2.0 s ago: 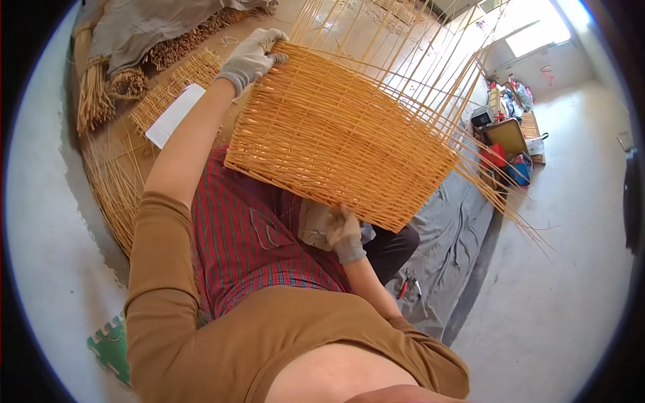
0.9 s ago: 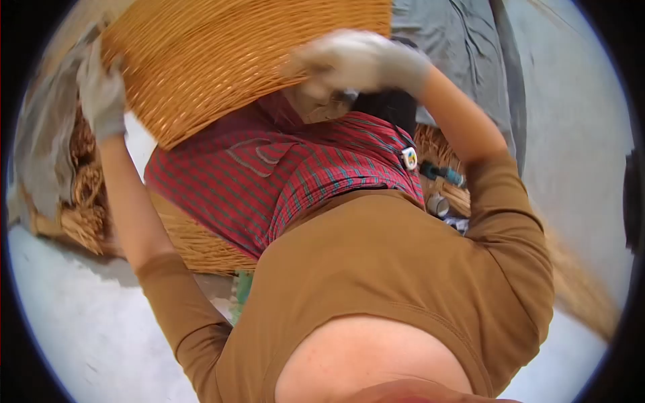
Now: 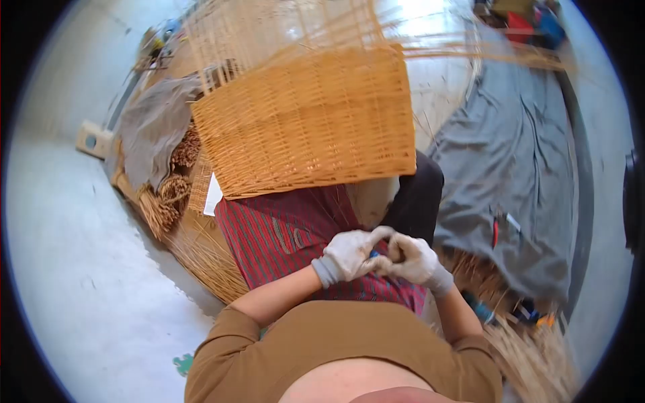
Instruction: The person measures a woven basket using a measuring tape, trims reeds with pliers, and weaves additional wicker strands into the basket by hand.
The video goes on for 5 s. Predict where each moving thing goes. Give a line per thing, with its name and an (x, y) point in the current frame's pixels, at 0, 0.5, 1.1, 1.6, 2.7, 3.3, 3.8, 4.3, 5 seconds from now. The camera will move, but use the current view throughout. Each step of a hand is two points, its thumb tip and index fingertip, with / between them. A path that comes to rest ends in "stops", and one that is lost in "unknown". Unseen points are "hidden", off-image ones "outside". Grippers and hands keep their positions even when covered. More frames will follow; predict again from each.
woven wicker basket: (307, 123) (303, 123) (303, 125) (305, 137) (290, 124) (287, 130) (284, 127) (283, 130) (253, 178)
blue and white tape measure: (376, 261) (336, 177) (358, 174) (369, 208) (306, 218) (302, 213) (277, 220) (274, 217) hidden
red-handled cutting pliers: (502, 224) (502, 224) (500, 215) (467, 231) (400, 228) (401, 228) (399, 227) (399, 217) (203, 137)
left hand: (391, 260)/(388, 233) (327, 146)/(342, 158) (345, 144)/(362, 155) (363, 181)/(369, 180) (293, 189)/(306, 194) (291, 190)/(302, 193) (262, 194)/(275, 199) (262, 194)/(270, 194) (289, 162)/(272, 144)
right hand: (388, 257)/(403, 251) (489, 228)/(497, 222) (496, 220)/(502, 210) (464, 236)/(469, 221) (405, 229)/(408, 204) (407, 230)/(406, 205) (405, 228)/(407, 203) (400, 224)/(406, 201) (214, 134)/(192, 114)

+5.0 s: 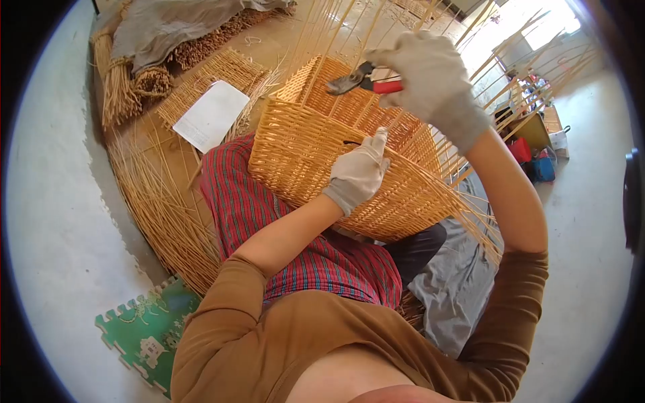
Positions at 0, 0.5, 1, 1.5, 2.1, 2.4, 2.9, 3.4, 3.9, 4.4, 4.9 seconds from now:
woven wicker basket: (348, 151) (350, 153) (348, 152) (348, 151) (341, 149) (339, 146) (342, 147) (341, 151) (337, 148) (329, 144) (335, 150)
red-handled cutting pliers: (365, 82) (331, 86) (359, 99) (377, 112) (401, 131) (427, 145) (425, 148) (449, 160) (464, 172) (458, 172) (457, 178)
left hand: (387, 161)/(384, 135) (386, 140)/(389, 130) (394, 165)/(401, 148) (419, 173)/(422, 163) (439, 184)/(442, 175) (453, 199)/(456, 192) (451, 188)/(454, 182) (466, 223)/(468, 218) (464, 222)/(464, 215) (467, 199)/(468, 193) (474, 234)/(473, 231)
right hand: (384, 94)/(378, 54) (351, 86)/(349, 65) (379, 93)/(369, 73) (399, 105)/(394, 92) (422, 118)/(418, 112) (445, 149)/(441, 128) (449, 152)/(445, 134) (467, 157)/(467, 145) (477, 171)/(475, 155) (479, 168)/(479, 159) (481, 172)/(483, 168)

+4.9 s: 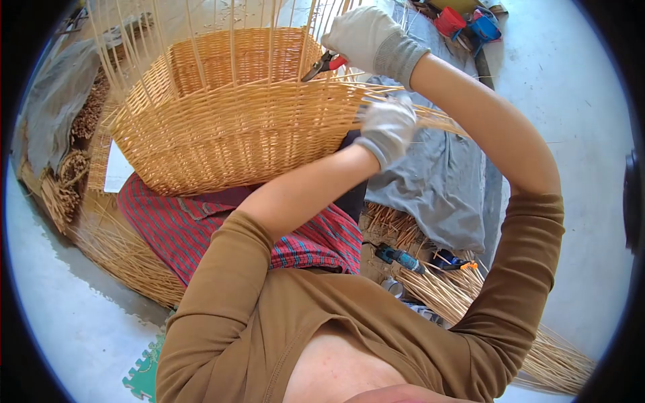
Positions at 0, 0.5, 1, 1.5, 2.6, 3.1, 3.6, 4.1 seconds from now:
woven wicker basket: (234, 113) (225, 114) (229, 118) (226, 114) (239, 116) (242, 108) (226, 85) (191, 84)
blue and white tape measure: hidden hidden hidden hidden (158, 313) (170, 181) (155, 167) (202, 219)
red-handled cutting pliers: (324, 65) (351, 60) (402, 68) (410, 73) hidden hidden hidden hidden
left hand: (403, 117)/(400, 113) (383, 89)/(378, 88) (417, 100)/(415, 95) (418, 104)/(411, 100) (146, 302)/(148, 313) (153, 162)/(134, 163) (138, 134)/(121, 128) (198, 195)/(190, 147)
right hand: (350, 40)/(352, 35) (363, 49)/(360, 37) (417, 68)/(407, 50) (409, 58)/(409, 54) (391, 126)/(399, 119) (347, 82)/(359, 84) (326, 62)/(336, 49) (197, 176)/(197, 172)

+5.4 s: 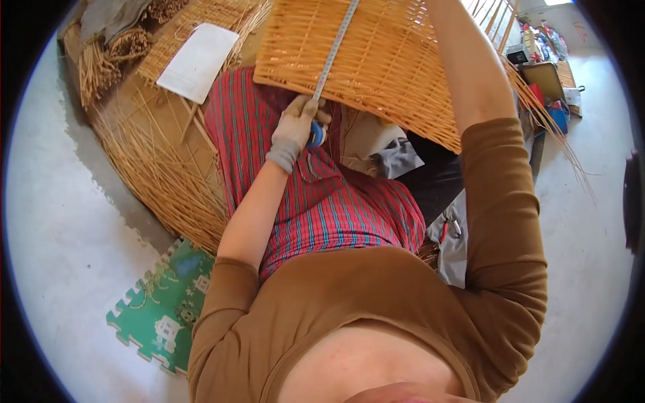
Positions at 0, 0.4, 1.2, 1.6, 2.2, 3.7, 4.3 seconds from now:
blue and white tape measure: hidden (318, 131) (319, 132) (319, 132) (324, 132) (345, 140) (363, 148)

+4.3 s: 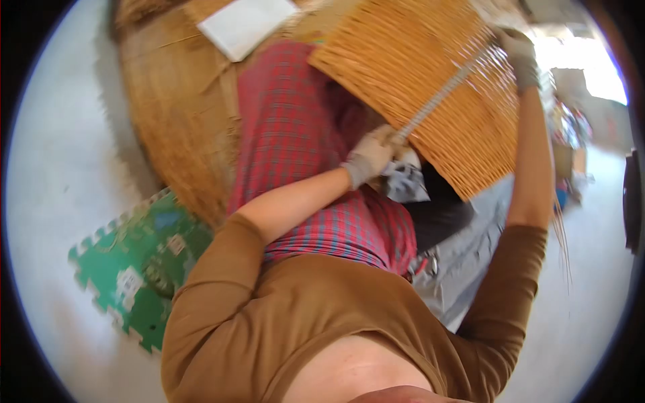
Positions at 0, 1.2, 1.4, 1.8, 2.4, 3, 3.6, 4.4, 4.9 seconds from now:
woven wicker basket: (433, 86) (426, 93) (426, 93) (423, 95) (439, 83) (434, 112) (437, 113) (423, 115) (423, 116)
blue and white tape measure: (388, 165) (395, 174) (403, 180) (402, 180) (395, 182) (471, 183) (472, 153) (517, 203) (508, 193)
left hand: (397, 143)/(401, 144) (408, 147)/(411, 153) (416, 153)/(418, 160) (417, 154)/(416, 163) (409, 160)/(409, 166) (361, 4)/outside outside outside outside
right hand: (491, 25)/(494, 27) (506, 45)/(510, 43) (513, 57)/(514, 58) (518, 59)/(521, 60) (521, 84)/(521, 81) (459, 120)/(445, 146) (455, 91)/(445, 122) (515, 192)/(510, 199) (511, 191)/(507, 193)

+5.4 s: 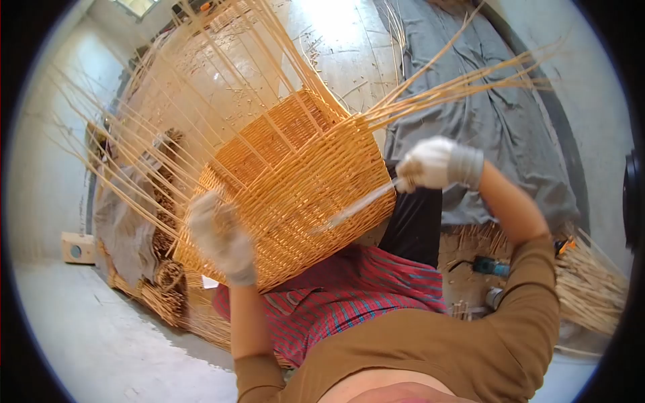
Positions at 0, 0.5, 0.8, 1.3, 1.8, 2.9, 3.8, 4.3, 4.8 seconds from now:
woven wicker basket: (287, 191) (260, 206) (259, 193) (252, 166) (268, 186) (280, 181) (269, 190) (258, 200) (252, 197)
left hand: (230, 218)/(221, 199) (339, 127)/(317, 105) (245, 123)/(220, 87) (206, 224)/(190, 222) (240, 239)/(214, 234) (279, 259)/(276, 253) (215, 257)/(204, 253) (209, 251)/(192, 256) (196, 254)/(190, 250)
right hand: (406, 184)/(414, 179) (401, 171)/(392, 172) (396, 182)/(362, 176) (293, 209)/(293, 205) (319, 226)/(318, 216) (324, 244)/(320, 237) (274, 283)/(273, 276) (287, 292)/(286, 287) (218, 320)/(212, 316)

